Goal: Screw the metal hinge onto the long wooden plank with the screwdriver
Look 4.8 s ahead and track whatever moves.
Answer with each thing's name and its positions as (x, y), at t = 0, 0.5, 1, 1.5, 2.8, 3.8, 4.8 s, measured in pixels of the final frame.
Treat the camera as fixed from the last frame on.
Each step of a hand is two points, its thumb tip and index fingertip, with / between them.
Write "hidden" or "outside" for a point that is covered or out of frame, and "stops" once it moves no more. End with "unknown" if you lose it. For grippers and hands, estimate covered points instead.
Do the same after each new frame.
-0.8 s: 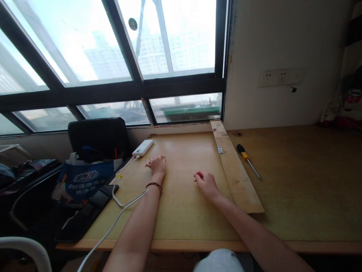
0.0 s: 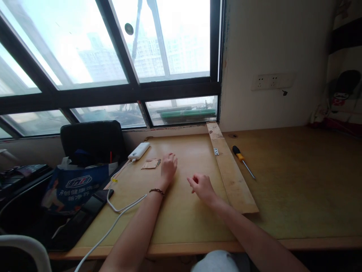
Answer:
black and yellow screwdriver: (243, 160) (243, 158) (252, 137) (229, 131) (230, 133) stops
left hand: (176, 159)/(176, 155) (201, 163)/(201, 162) (213, 147)/(216, 150) (218, 150)/(218, 151) (218, 150)/(218, 152) stops
right hand: (188, 179)/(190, 187) (239, 156)/(244, 155) (247, 134)/(249, 134) (224, 130)/(227, 131) (224, 131)/(229, 131) (222, 133)/(226, 135) (224, 132)/(230, 130)

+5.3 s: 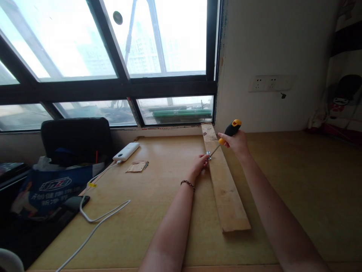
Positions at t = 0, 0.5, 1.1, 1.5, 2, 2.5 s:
black and yellow screwdriver: (222, 140) (239, 151) (234, 165) (236, 163) stops
right hand: (219, 135)/(225, 136) (231, 140)/(241, 141) (228, 159)/(232, 155) (219, 154)/(215, 156) (218, 158)/(212, 160) (218, 158)/(212, 159)

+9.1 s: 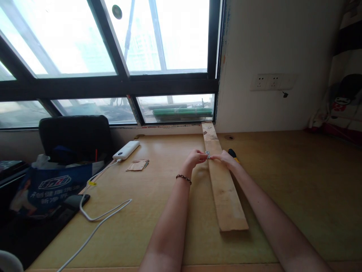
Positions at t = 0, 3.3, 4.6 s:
small metal hinge: (208, 155) (203, 165) (203, 165)
left hand: (210, 156)/(205, 156) (194, 147)/(194, 149) (203, 179)/(203, 178)
right hand: (210, 157)/(212, 154) (219, 143)/(218, 143) (202, 184)/(200, 179)

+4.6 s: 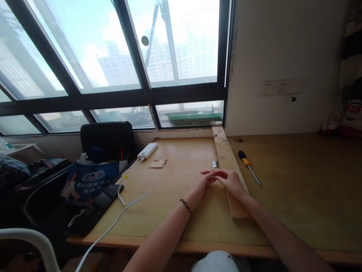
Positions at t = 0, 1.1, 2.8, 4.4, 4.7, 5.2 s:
long wooden plank: (228, 166) (228, 166) (228, 166) hidden (181, 166) (177, 168)
small metal hinge: (215, 164) (215, 164) (161, 162) stops
left hand: (216, 173)/(216, 173) (180, 161)/(179, 158) (160, 162)/(161, 160) unknown
right hand: (216, 177)/(214, 173) (228, 167)/(225, 167) (236, 164)/(235, 161) (225, 165)/(222, 165) (228, 163)/(229, 163) (229, 163)/(230, 162)

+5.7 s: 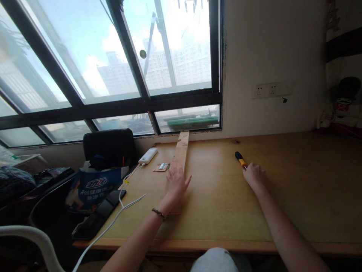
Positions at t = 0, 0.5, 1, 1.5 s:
black and yellow screwdriver: (244, 165) (226, 161) (206, 169) (194, 169)
left hand: (188, 175)/(181, 164) (208, 181)/(211, 167) (208, 179)/(203, 179) (197, 174)/(193, 174)
right hand: (244, 169)/(251, 167) (235, 165)/(233, 165) (232, 164)/(232, 155) (231, 165)/(231, 158)

